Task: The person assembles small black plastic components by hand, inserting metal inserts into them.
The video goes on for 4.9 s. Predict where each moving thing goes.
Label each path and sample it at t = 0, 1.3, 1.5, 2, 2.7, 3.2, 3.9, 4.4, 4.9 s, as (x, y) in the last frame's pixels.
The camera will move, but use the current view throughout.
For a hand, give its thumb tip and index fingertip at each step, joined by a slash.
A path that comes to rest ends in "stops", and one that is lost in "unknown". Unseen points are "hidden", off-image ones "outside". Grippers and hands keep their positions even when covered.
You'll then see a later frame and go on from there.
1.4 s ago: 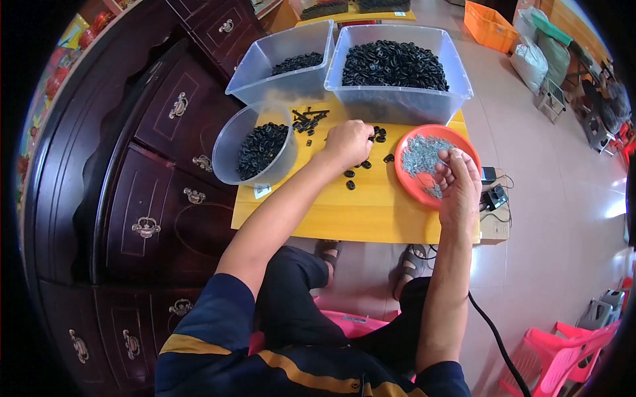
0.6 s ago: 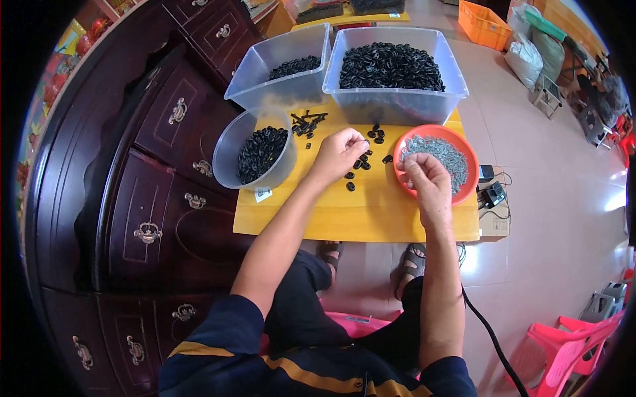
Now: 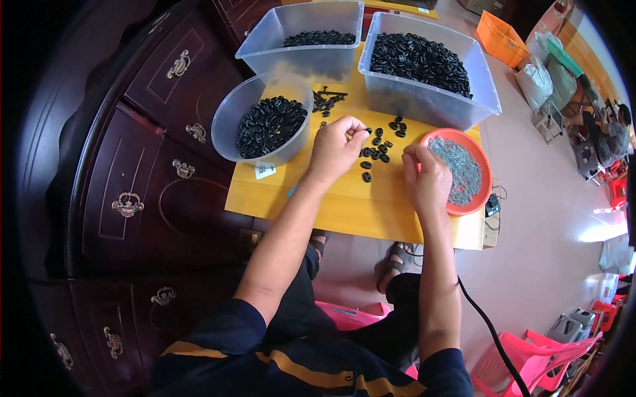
small black plastic insert piece: hidden hidden hidden hidden hidden (453, 171) (424, 167) (423, 168) (418, 167)
tiny metal spring: hidden hidden hidden hidden hidden (441, 160) (420, 163) stops
left hand: (364, 132)/(363, 131) (357, 148)/(357, 144) (375, 152)/(375, 148) (433, 174)/(431, 175) (438, 182)/(436, 176) (435, 158)/(439, 157) (416, 162)/(423, 144) stops
right hand: (410, 157)/(412, 155) (399, 130)/(405, 127) (463, 126)/(462, 130) (490, 174)/(486, 170) (487, 179)/(490, 172) (457, 171)/(458, 163) (428, 170)/(432, 163) (427, 169)/(432, 167) (421, 172)/(428, 168)

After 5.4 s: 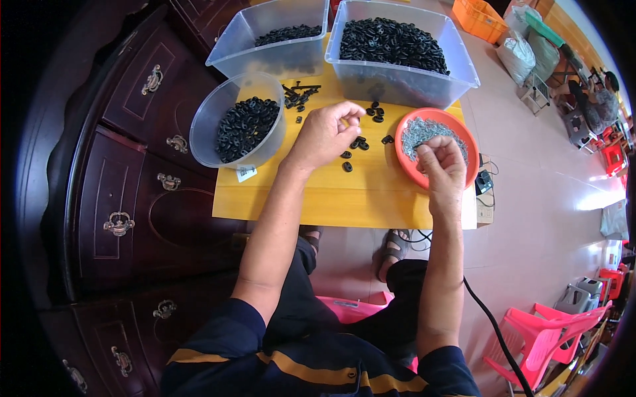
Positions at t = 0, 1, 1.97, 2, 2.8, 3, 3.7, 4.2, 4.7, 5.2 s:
small black plastic insert piece: (418, 147) (414, 147) (404, 149) (404, 149) (400, 151) stops
black oval plastic shell: hidden (386, 136) (392, 144) (392, 144) (394, 149) stops
left hand: (356, 130)/(361, 117) (385, 138)/(390, 131) (389, 151)/(397, 139) (388, 151)/(397, 139) (394, 157)/(401, 144) (392, 156)/(400, 143) (391, 160)/(403, 148) (401, 157)/(405, 137) (402, 158)/(404, 144) (396, 156)/(400, 143)
right hand: (423, 147)/(428, 144) (417, 148)/(424, 144) (409, 149)/(414, 146) (409, 149)/(414, 146) (405, 154)/(410, 148) (404, 155)/(409, 148) (400, 158)/(397, 154) (405, 150)/(399, 148) (410, 146)/(402, 150) (407, 146)/(396, 151)

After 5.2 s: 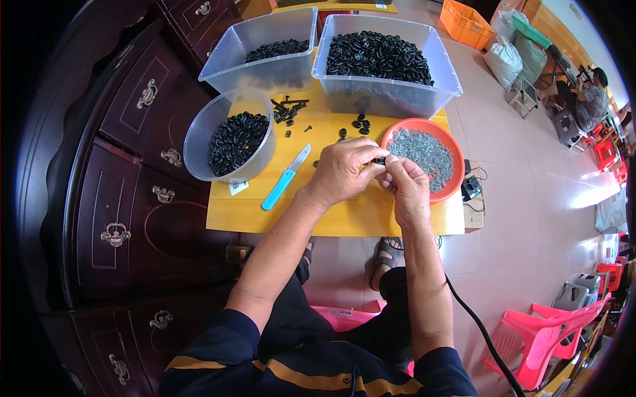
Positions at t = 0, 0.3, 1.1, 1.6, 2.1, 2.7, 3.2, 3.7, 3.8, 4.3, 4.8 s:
left hand: (381, 166)/(385, 154) (381, 165)/(386, 150) (377, 166)/(383, 152) (374, 163)/(380, 150) (372, 166)/(375, 156) (330, 111)/(329, 99) (367, 152)/(365, 149) (416, 151)/(417, 153) (430, 153)/(433, 153) (410, 159)/(411, 156) (402, 163)/(399, 162)
right hand: (391, 157)/(382, 161) (392, 156)/(383, 161) (392, 155)/(383, 161) (387, 155)/(379, 160) (382, 160)/(374, 165) (424, 151)/(418, 152) (427, 154)/(422, 153) (428, 153)/(423, 150) (442, 153)/(435, 150) (463, 156)/(465, 153) (484, 156)/(483, 159)

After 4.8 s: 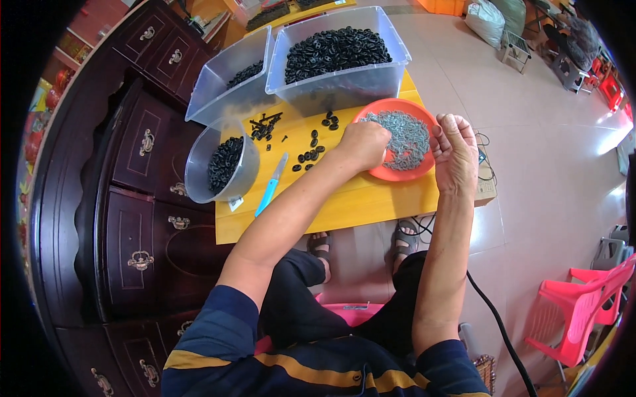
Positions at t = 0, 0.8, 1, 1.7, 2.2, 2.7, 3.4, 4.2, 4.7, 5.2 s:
small black plastic insert piece: hidden hidden hidden hidden (356, 150) (349, 151) (349, 152) (359, 144) (382, 131) (376, 133)
tiny metal spring: hidden (361, 155) (356, 150) (346, 148) (341, 149) (340, 151) (343, 152) hidden hidden hidden
left hand: (378, 147)/(376, 147) (359, 156)/(356, 157) (352, 152)/(353, 149) (341, 151)/(343, 148) (337, 151)/(336, 141) (335, 152)/(333, 143) (338, 152)/(334, 145) (310, 148)/(312, 135) (323, 150)/(324, 141) (324, 155)/(322, 149)
right hand: (449, 116)/(453, 119) (393, 126)/(397, 128) (378, 134)/(375, 132) (369, 145)/(365, 140) (361, 148)/(359, 146) (354, 152)/(354, 144) (353, 154)/(356, 146) (361, 144)/(367, 139) (387, 132)/(392, 126) (381, 133)/(386, 128)

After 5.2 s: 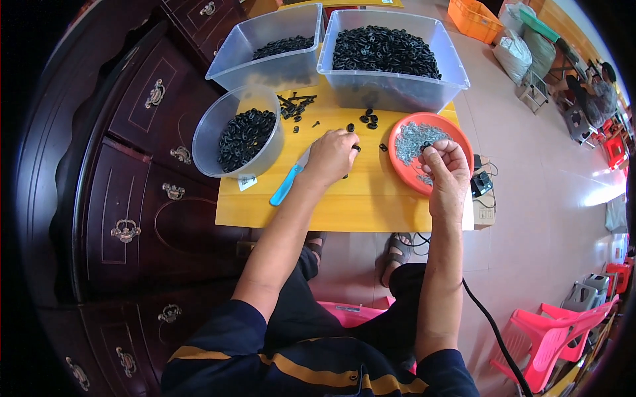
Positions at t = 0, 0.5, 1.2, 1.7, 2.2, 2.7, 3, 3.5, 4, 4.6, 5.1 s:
small black plastic insert piece: (425, 147) (419, 151) (399, 157) (404, 158) (407, 156) (401, 157) (398, 157) (398, 159) (394, 160) (385, 161) (390, 155)
black oval plastic shell: (356, 148) (362, 141) (381, 152) (377, 154) (381, 147) (380, 147) (385, 153) (386, 157) (388, 160) (381, 161) (387, 155)
left hand: (355, 152)/(353, 146) (362, 142)/(361, 136) (383, 161)/(387, 146) (380, 160)/(383, 151) (380, 146)/(381, 142) (379, 153)/(383, 144) (385, 161)/(387, 146) (388, 167)/(390, 151) (387, 168)/(390, 154) (383, 172)/(390, 156) (386, 165)/(393, 142)
right hand: (430, 149)/(436, 145) (425, 152)/(431, 148) (403, 160)/(408, 154) (407, 158)/(413, 154) (412, 158)/(417, 153) (406, 159)/(412, 154) (404, 159)/(410, 155) (402, 161)/(406, 154) (397, 161)/(402, 156) (387, 163)/(383, 163) (398, 154)/(391, 154)

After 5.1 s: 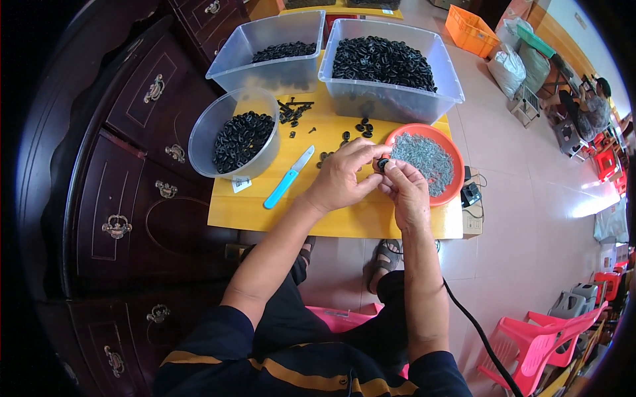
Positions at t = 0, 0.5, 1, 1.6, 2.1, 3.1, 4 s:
left hand: (381, 173)/(388, 151) (370, 173)/(379, 162) (371, 176)/(378, 162) (379, 175)/(383, 156) (381, 173)/(385, 157) (380, 177)/(383, 163) (379, 176)/(384, 163)
right hand: (392, 163)/(385, 163) (380, 170)/(376, 169) (379, 172)/(380, 163) (385, 168)/(384, 160) stops

